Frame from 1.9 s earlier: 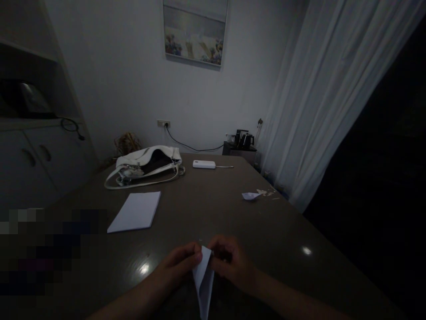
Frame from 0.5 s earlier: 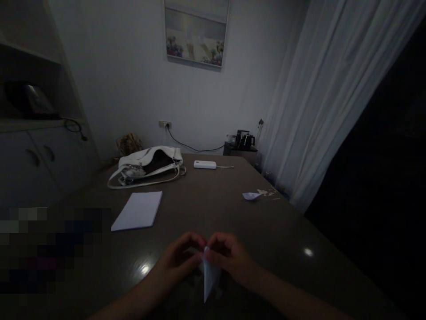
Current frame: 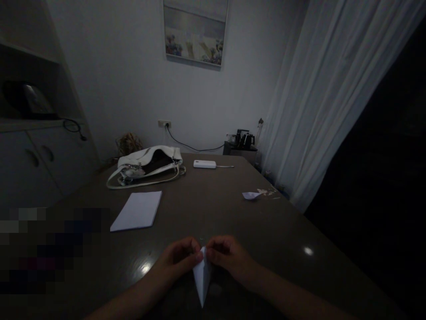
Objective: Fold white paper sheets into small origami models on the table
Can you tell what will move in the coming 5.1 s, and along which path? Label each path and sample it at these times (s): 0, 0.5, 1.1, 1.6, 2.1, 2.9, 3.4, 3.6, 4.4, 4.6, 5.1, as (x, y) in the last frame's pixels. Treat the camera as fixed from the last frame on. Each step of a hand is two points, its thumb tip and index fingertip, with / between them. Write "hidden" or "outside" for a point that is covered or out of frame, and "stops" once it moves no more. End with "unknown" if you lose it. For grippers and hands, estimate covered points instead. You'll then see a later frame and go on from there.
folded white origami paper: (202, 274) (202, 265) (203, 276) (211, 274) (203, 269) (208, 242) (201, 271) (201, 272) (201, 279) stops
left hand: (205, 251)/(198, 260) (202, 247)/(195, 254) (205, 263)/(200, 263) (206, 259)/(206, 263) (205, 254)/(205, 253) (196, 246)/(197, 248) (205, 253)/(203, 264) (205, 253)/(204, 263) (204, 263)/(200, 265) (204, 264)/(196, 267) (203, 266)/(196, 267)
right hand: (206, 252)/(205, 257) (206, 257)/(202, 245) (202, 263)/(203, 258) (205, 255)/(211, 259) (207, 253)/(211, 255) (221, 232)/(223, 237) (205, 266)/(207, 253) (206, 262)/(207, 256) (205, 268)/(205, 267) (204, 268)/(205, 270) (203, 272)/(203, 271)

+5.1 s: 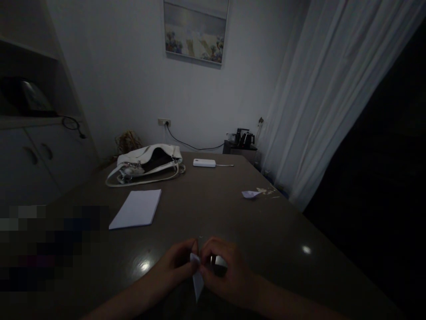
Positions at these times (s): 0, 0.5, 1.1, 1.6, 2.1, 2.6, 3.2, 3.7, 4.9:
folded white origami paper: (198, 277) (203, 268) (203, 269) (198, 242) (200, 238) (210, 269) (210, 257) (204, 239) (206, 241)
left hand: (203, 263)/(195, 264) (203, 255)/(198, 256) (203, 248)/(198, 254) (190, 228)/(186, 232) (192, 229)/(191, 235) (206, 256)/(203, 260) (204, 249)/(196, 253) (199, 236)/(191, 245) (205, 244)/(193, 263)
right hand: (202, 269)/(203, 268) (205, 263)/(207, 261) (202, 262)/(207, 250) (214, 229)/(204, 235) (217, 232)/(215, 235) (207, 256)/(207, 250) (217, 225)/(209, 248) (201, 249)/(201, 250) (206, 239)/(206, 259)

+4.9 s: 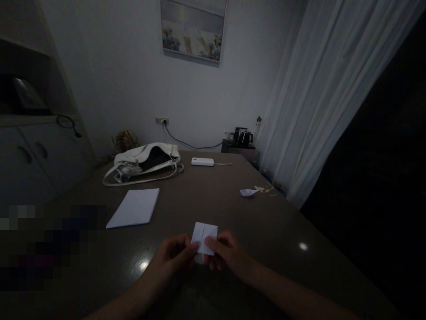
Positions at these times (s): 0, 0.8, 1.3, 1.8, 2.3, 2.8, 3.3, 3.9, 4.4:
folded white origami paper: (204, 239) (207, 245) (209, 249) (205, 245) (212, 270) (208, 272) (206, 256) (204, 237) (205, 242)
left hand: (203, 242)/(191, 261) (203, 246)/(191, 264) (204, 249)/(191, 267) (202, 244)/(189, 262) (207, 265)/(192, 274) (203, 265)/(192, 273) (199, 242)/(191, 258) (203, 242)/(199, 260) (201, 246)/(196, 262)
right hand: (204, 237)/(204, 257) (209, 230)/(212, 253) (217, 228)/(216, 249) (213, 228)/(217, 257) (204, 245)/(220, 257) (199, 263)/(206, 269) (207, 234)/(208, 255) (202, 245)/(201, 260) (204, 239)/(204, 243)

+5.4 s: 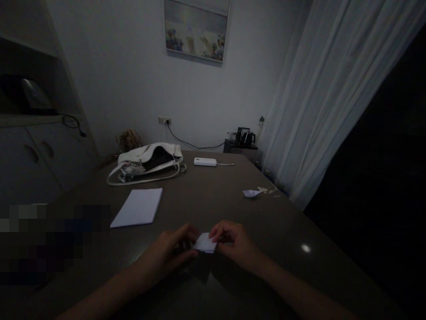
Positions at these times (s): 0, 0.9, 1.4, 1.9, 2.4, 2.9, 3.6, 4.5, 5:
folded white origami paper: (206, 243) (203, 258) (202, 259) (202, 258) (203, 258) (201, 257) (201, 256) (202, 248) (204, 246)
left hand: (198, 253)/(199, 244) (194, 264)/(193, 264) (197, 262)/(196, 270) (194, 258)/(195, 264) (194, 248)/(192, 257) (194, 247)/(193, 253) (195, 249)/(194, 253) (199, 241)/(200, 240) (201, 240)/(202, 240)
right hand: (212, 245)/(214, 243) (212, 271)/(207, 268) (211, 273)/(207, 271) (210, 269)/(207, 267) (208, 251)/(207, 253) (208, 248)/(207, 249) (207, 249)/(207, 243) (203, 252)/(205, 233) (206, 241)/(204, 232)

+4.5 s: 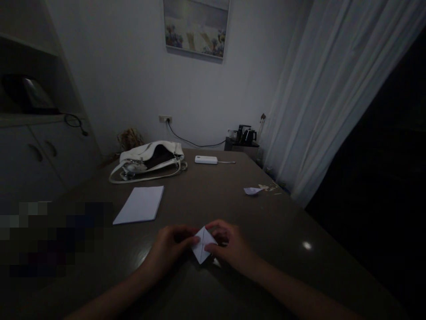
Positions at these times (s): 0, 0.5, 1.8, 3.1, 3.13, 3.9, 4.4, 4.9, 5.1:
folded white origami paper: (203, 244) (206, 242) (204, 241) (207, 250) (207, 250) (212, 239) (212, 239) (204, 239) (204, 239)
left hand: (200, 238)/(202, 237) (202, 237)/(203, 236) (203, 237)/(201, 243) (207, 244)/(204, 239) (207, 244)/(204, 239) (200, 235)/(199, 255) (203, 238)/(198, 254) (202, 234)/(199, 236) (200, 233)/(198, 232)
right hand: (204, 248)/(206, 230) (207, 238)/(205, 228) (211, 229)/(211, 234) (203, 249)/(208, 255) (203, 249)/(208, 255) (209, 235)/(213, 242) (209, 236)/(215, 245) (212, 229)/(210, 245) (211, 229)/(215, 246)

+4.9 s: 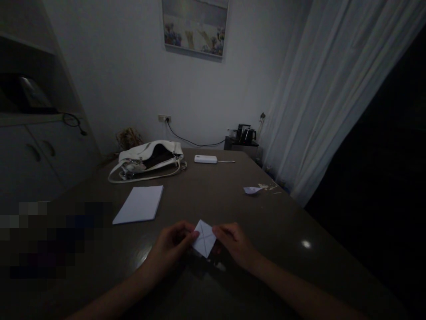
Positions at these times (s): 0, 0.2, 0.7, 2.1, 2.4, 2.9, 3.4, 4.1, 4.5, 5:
folded white origami paper: (204, 238) (204, 239) (204, 238) (204, 241) (206, 243) (205, 246) (205, 245) (204, 249) (204, 254) (203, 256)
left hand: (202, 233)/(199, 236) (200, 233)/(198, 232) (204, 244)/(202, 230) (205, 240)/(205, 256) (207, 241)/(205, 259) (206, 242)/(208, 260) (206, 241)/(207, 260) (208, 243)/(207, 264) (208, 247)/(203, 268) (207, 247)/(203, 268)
right hand: (212, 228)/(210, 244) (211, 228)/(215, 246) (208, 241)/(206, 234) (209, 235)/(208, 233) (208, 235)/(208, 235) (207, 237)/(205, 238) (210, 230)/(204, 238) (209, 232)/(204, 241) (204, 243)/(205, 247) (206, 239)/(204, 247)

